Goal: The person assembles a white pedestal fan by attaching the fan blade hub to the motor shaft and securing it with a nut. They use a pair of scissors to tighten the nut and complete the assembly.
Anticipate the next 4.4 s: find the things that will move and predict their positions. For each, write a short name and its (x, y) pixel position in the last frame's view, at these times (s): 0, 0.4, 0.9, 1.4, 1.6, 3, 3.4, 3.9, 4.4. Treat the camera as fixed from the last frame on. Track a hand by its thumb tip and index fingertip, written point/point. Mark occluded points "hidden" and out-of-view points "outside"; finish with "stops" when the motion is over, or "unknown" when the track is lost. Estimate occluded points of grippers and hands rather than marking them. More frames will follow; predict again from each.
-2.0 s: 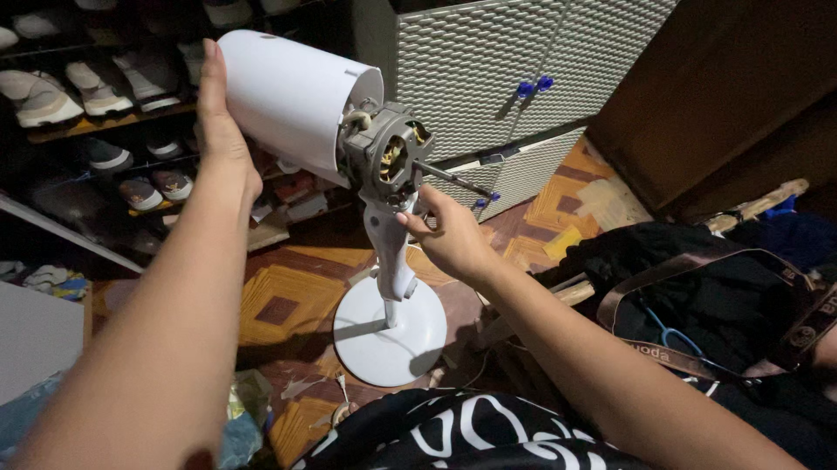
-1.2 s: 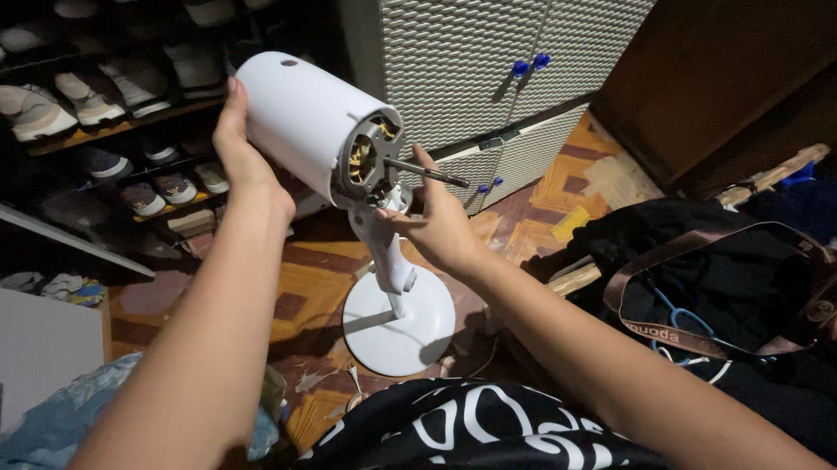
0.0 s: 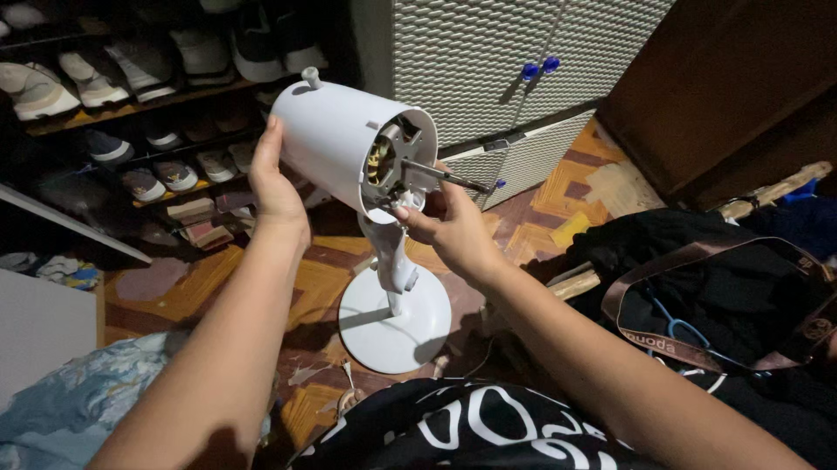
white cylindrical motor cover: (348, 144) (351, 142) (355, 138) (304, 124) (286, 115) hidden hidden hidden hidden
white pedestal fan stand with motor: (391, 251) (393, 251) (397, 246) (372, 242) (365, 238) (489, 337) stops
left hand: (271, 119)/(293, 109) (316, 115)/(285, 109) (312, 128)/(264, 113) (228, 111)/(254, 110) (209, 112)/(238, 109) outside outside outside outside
right hand: (399, 211)/(406, 188) (432, 182)/(428, 160) (436, 174)/(427, 168) (395, 170)/(389, 156) (389, 181)/(387, 162) outside outside outside outside

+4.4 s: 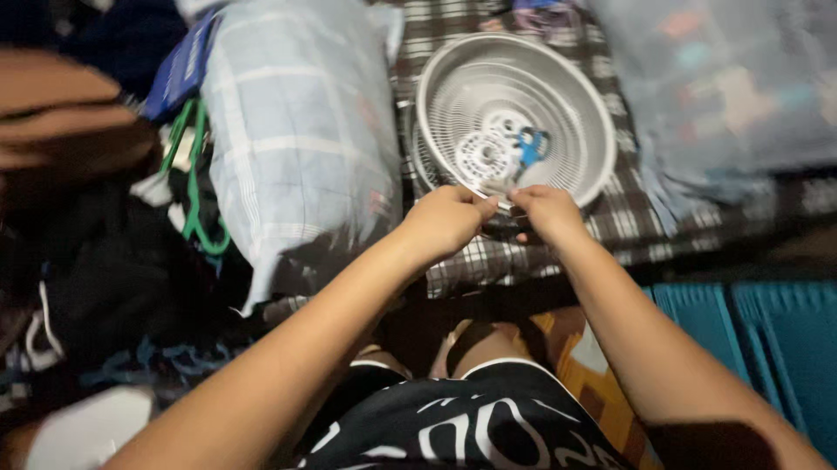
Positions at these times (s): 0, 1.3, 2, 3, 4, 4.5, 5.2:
round white slotted motor plate: (485, 157) (478, 130) (478, 133) (527, 72) (485, 96) (470, 98) (470, 117)
small crumpled white wipe: (497, 188) hidden (509, 180) (587, 14) (480, 50) (476, 30) (452, 72)
left hand: (497, 201)/(483, 217) (467, 137)/(443, 149) (460, 131)/(455, 138) (508, 59)/(511, 77) (449, 73)/(459, 106) (428, 82)/(442, 116) (429, 103)/(442, 121)
right hand: (513, 194)/(509, 201) (497, 127)/(501, 104) (509, 184)/(505, 169) (595, 33)/(607, 27) (505, 55)/(486, 32) (501, 48)/(464, 15) (467, 88)/(446, 57)

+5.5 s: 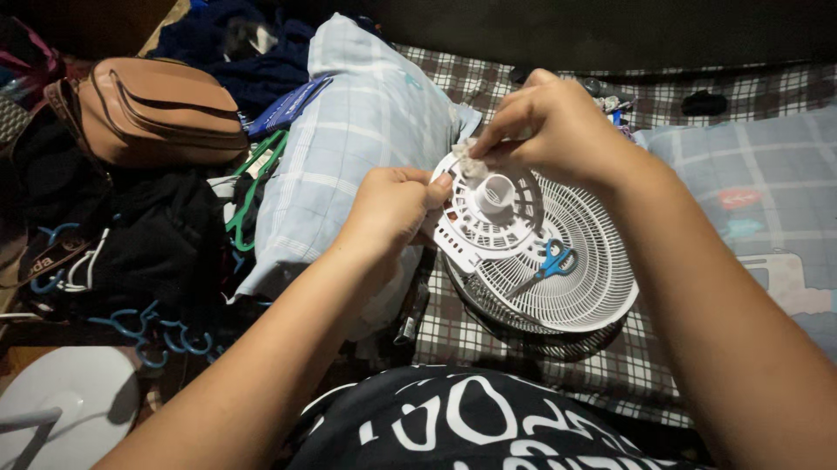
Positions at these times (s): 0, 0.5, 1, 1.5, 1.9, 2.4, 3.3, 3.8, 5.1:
round white slotted motor plate: (488, 204) (456, 168) (450, 153) (443, 148) (441, 143) (451, 147) (404, 136) (444, 127) (424, 157)
small crumpled white wipe: (469, 163) (495, 141) (463, 179) (489, 167) (527, 154) (523, 193) (496, 194) (506, 189) hidden
left hand: (450, 181)/(457, 199) (417, 152)/(431, 168) (411, 142)/(426, 161) (402, 138)/(419, 158) (398, 131)/(416, 153) (422, 114)/(392, 57) (447, 181)/(457, 95) (439, 194)/(479, 85) (525, 100)/(463, 96)
right hand: (488, 176)/(470, 150) (511, 140)/(507, 125) (481, 189)/(462, 168) (507, 177)/(489, 160) (540, 167)/(529, 151) (511, 143)/(490, 143) (482, 143)/(469, 143) (518, 134)/(487, 125) (521, 117)/(447, 106)

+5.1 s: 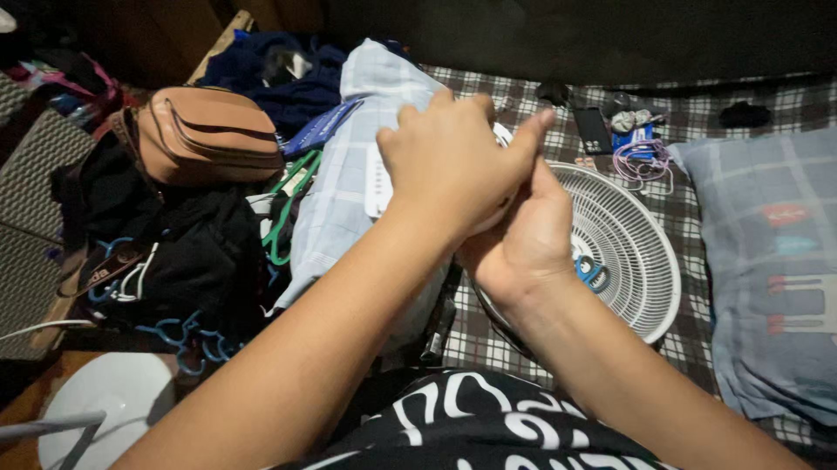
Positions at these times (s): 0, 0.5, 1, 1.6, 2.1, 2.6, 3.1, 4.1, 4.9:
round white slotted motor plate: (445, 176) (475, 189) (504, 168) (485, 140) (471, 138) (466, 139) (461, 139) (467, 155) (452, 143)
left hand: (541, 122)/(483, 119) (509, 101)/(489, 110) (538, 89)/(541, 51) (499, 214)/(488, 83) (497, 206)/(468, 50) (493, 213)/(462, 36) (480, 217)/(464, 34) (477, 226)/(468, 28) (477, 210)/(430, 32)
right hand: (538, 138)/(466, 128) (505, 142)/(460, 127) (594, 133)/(479, 128) (538, 134)/(483, 119) (505, 145)/(487, 137) (504, 148)/(476, 141) (511, 159)/(480, 134) (512, 182)/(480, 162) (491, 190)/(472, 176)

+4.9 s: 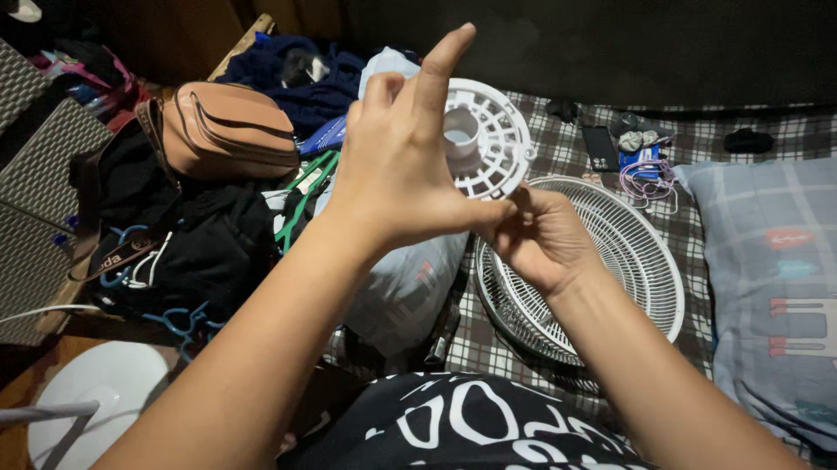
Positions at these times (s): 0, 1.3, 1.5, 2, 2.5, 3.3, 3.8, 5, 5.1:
round white slotted motor plate: (473, 141) (439, 142) (438, 137) (431, 141) (445, 152) (458, 133) (443, 158) (431, 158) (431, 156)
left hand: (493, 209)/(461, 30) (466, 207)/(367, 87) (469, 206)/(365, 84) (460, 209)/(369, 90) (457, 213)/(398, 103) (470, 208)/(399, 78) (465, 228)/(390, 109) (447, 218)/(376, 110) (447, 218)/(377, 110)
right hand: (505, 193)/(486, 178) (502, 157)/(479, 155) (485, 165)/(476, 162) (482, 177)/(471, 159) (476, 188)/(461, 176) (520, 151)/(484, 139) (498, 182)/(486, 186) (469, 200)/(460, 183) (464, 193)/(465, 177)

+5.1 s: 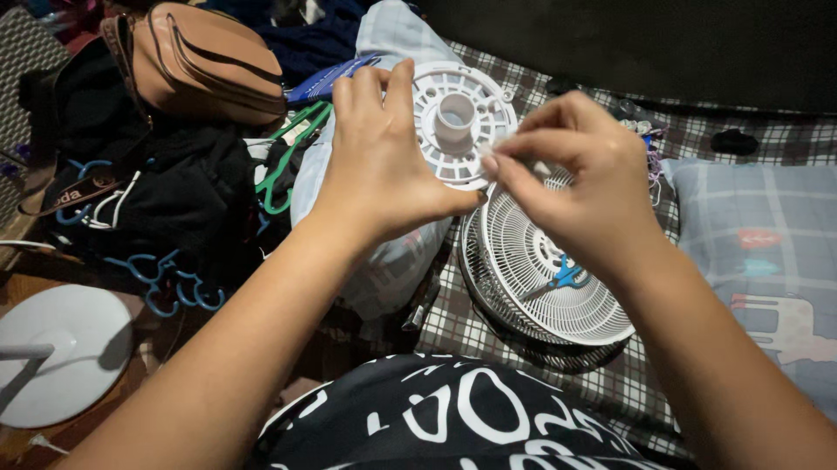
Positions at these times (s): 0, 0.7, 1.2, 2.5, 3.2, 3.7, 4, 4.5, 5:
round white slotted motor plate: (456, 125) (458, 137) (456, 132) (480, 125) (479, 130) (484, 138) (473, 149) (461, 122) (455, 118)
left hand: (465, 195)/(402, 66) (469, 202)/(412, 81) (472, 194)/(409, 75) (495, 197)/(427, 64) (487, 200)/(421, 67) (503, 192)/(425, 81) (420, 91)/(440, 140) (395, 82)/(416, 142) (390, 73)/(413, 136)
right hand: (493, 170)/(495, 153) (484, 160)/(507, 110) (491, 140)/(537, 86) (507, 171)/(500, 154) (526, 194)/(505, 167) (547, 123)/(520, 129) (542, 110)/(512, 121) (479, 189)/(477, 167) (486, 176)/(476, 159)

